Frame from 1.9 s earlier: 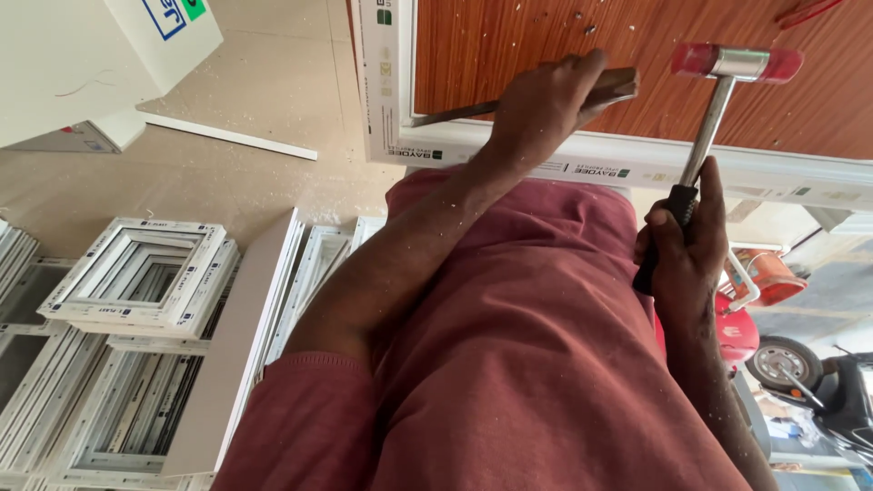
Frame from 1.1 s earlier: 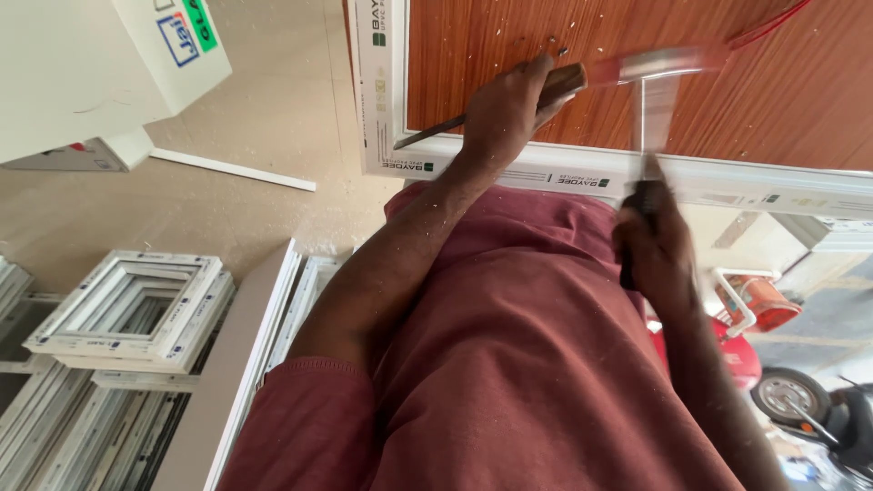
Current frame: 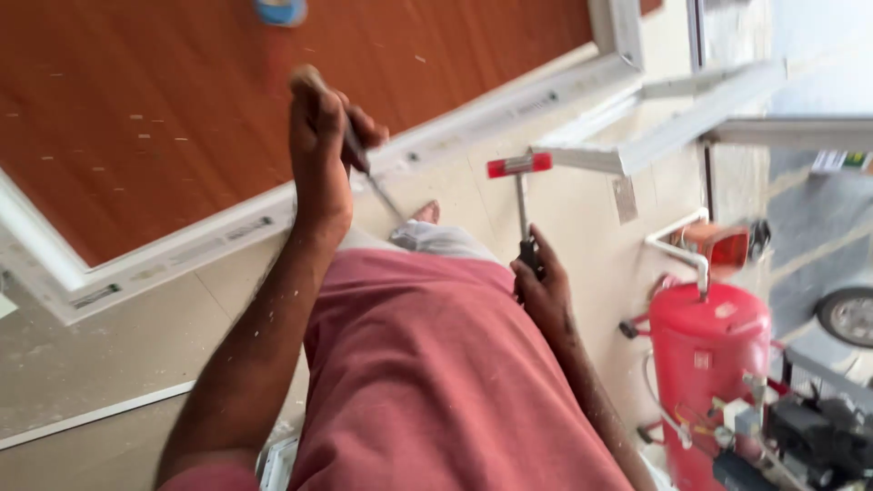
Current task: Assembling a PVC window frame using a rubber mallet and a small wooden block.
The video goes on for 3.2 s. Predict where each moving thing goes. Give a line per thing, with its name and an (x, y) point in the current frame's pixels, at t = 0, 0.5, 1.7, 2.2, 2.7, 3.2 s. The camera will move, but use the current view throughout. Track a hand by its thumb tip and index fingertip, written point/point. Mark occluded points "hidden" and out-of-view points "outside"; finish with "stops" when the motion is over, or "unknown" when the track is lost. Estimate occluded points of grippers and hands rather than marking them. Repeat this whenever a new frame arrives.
mallet with red tips and black grip: (522, 211) (659, 155) (794, 17) (752, 110) (771, 114) (769, 111)
chisel with wooden handle: (352, 147) (484, 87) (531, 45) (545, 49) (550, 56) (540, 58)
left hand: (326, 98)/(338, 110) (469, 22)/(464, 42) outside/(491, 22) outside/(506, 22) (513, 5)/(509, 30) (507, 14)/(501, 32)
right hand: (513, 267)/(530, 228) (643, 193)/(665, 160) (784, 52)/(796, 24) (751, 136)/(758, 116) (764, 139)/(775, 116) (764, 138)/(773, 114)

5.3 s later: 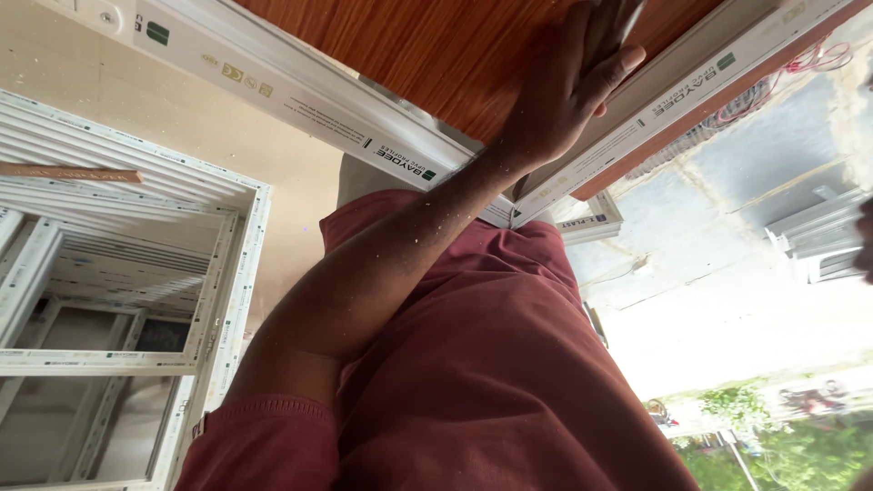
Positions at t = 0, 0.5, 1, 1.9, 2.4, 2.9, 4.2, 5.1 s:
mallet with red tips and black grip: hidden hidden (813, 39) (808, 100) hidden hidden (775, 103) (780, 86)
chisel with wooden handle: (589, 68) (594, 65) (599, 71) (571, 88) (600, 58) (597, 101) (533, 77) (531, 77)
left hand: (627, 54)/outside (636, 58)/(633, 4) (641, 61)/(636, 30) (629, 44)/(624, 28) (655, 50)/outside (645, 82)/(645, 16) (588, 28)/(548, 39) (587, 27)/(549, 33)

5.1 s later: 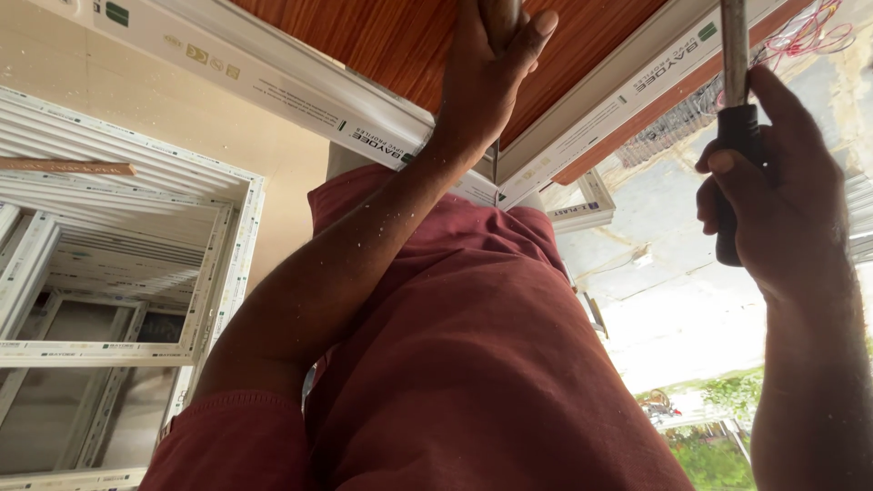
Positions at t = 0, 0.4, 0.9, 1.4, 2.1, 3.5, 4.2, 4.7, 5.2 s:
mallet with red tips and black grip: (735, 71) (726, 70) (747, 40) (741, 15) outside (745, 94) (713, 101) outside outside
chisel with wooden handle: (498, 65) (498, 66) (475, 63) (465, 66) (478, 71) (479, 56) (473, 94) (492, 80) (497, 87)
left hand: (548, 16)/(515, 22) (548, 18)/(518, 21) (520, 23)/outside (506, 35)/(479, 2) (520, 53)/(491, 15) outside (504, 30)/(481, 43) (532, 42)/outside (533, 53)/(496, 4)
right hand: (715, 159)/(758, 75) (711, 154)/(752, 72) (735, 131)/(769, 27) (737, 114)/outside (801, 79)/(803, 97) (700, 195)/(753, 100) (685, 197)/(729, 101) unknown

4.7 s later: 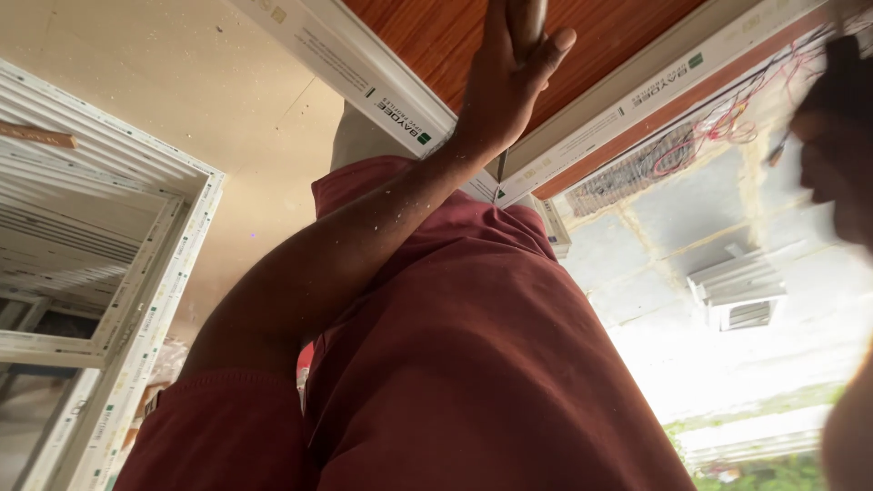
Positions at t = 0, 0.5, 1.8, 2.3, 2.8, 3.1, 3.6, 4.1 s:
mallet with red tips and black grip: (776, 47) outside (690, 216) (635, 254) (604, 260) (642, 243) (833, 224) outside
chisel with wooden handle: (518, 71) (521, 78) (441, 128) (481, 245) (540, 214) (561, 172) (597, 106) (604, 124)
left hand: (565, 37)/outside (563, 47)/(530, 5) (473, 70)/(418, 10) (488, 201)/(452, 186) (589, 221)/(576, 190) (646, 151)/(663, 117) (665, 68)/outside (668, 78)/(675, 36)

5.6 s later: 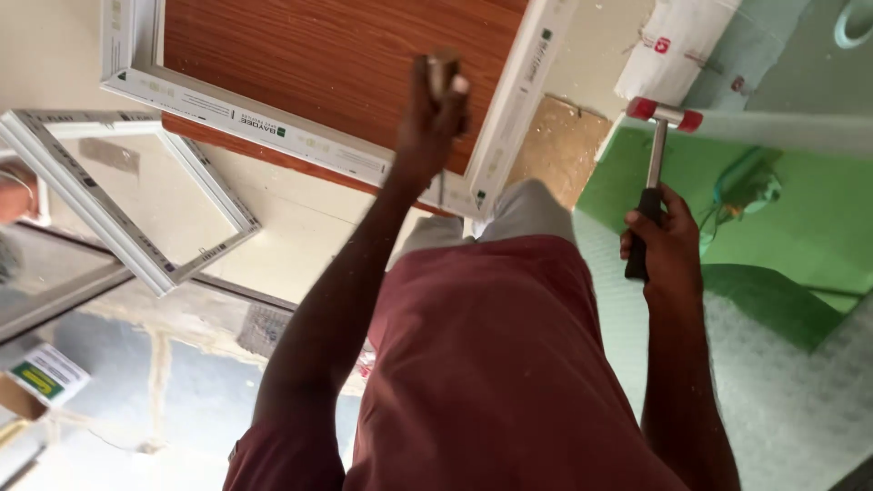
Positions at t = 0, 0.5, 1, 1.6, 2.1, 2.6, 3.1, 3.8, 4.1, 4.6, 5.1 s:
mallet with red tips and black grip: (655, 175) (637, 21) outside outside outside outside outside outside outside outside (522, 5)
chisel with wooden handle: (442, 116) (462, 63) (447, 88) (442, 80) (434, 85) (433, 96) (410, 98) (434, 93) (441, 90) (448, 93) (467, 95)
left hand: (460, 87)/(450, 72) (476, 27)/(464, 36) (454, 44)/(435, 53) (454, 55)/(426, 58) (443, 59)/(424, 67) (437, 69)/(420, 74) (383, 66)/(409, 70) (450, 53)/(442, 71) (459, 50)/(451, 64) (468, 60)/(453, 70) (490, 64)/(473, 66)
right hand: (627, 218)/(648, 186) (631, 83)/(641, 33) (594, 20)/outside (563, 14)/outside (567, 5)/outside outside outside (553, 6)/outside (556, 9)/outside outside (559, 32)/outside

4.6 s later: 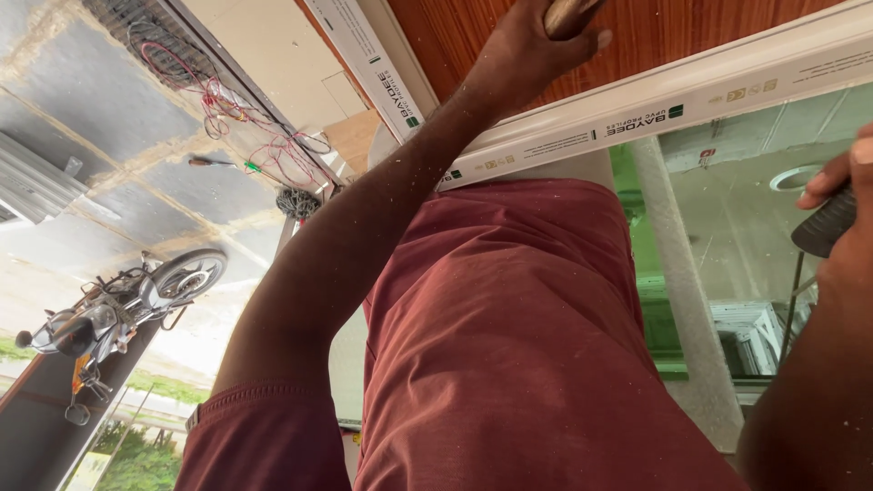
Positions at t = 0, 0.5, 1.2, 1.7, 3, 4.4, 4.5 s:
mallet with red tips and black grip: (835, 211) (718, 108) (751, 116) (833, 209) (769, 121) (745, 94) (744, 90)
chisel with wooden handle: (546, 38) (559, 58) (564, 34) (571, 39) (574, 27) (517, 52) (495, 60)
left hand: (605, 42)/(579, 7) (616, 66)/(601, 26) (618, 42)/(585, 26) (617, 52)/(589, 8) (605, 33)/(580, 47) (575, 43)/(537, 16) (556, 33)/(515, 20)
right hand: (842, 164)/(825, 173) (695, 193)/(760, 98) (705, 195)/(767, 118) (817, 197)/(811, 192) (713, 185)/(785, 119) (698, 163)/(759, 94) (698, 161)/(760, 90)

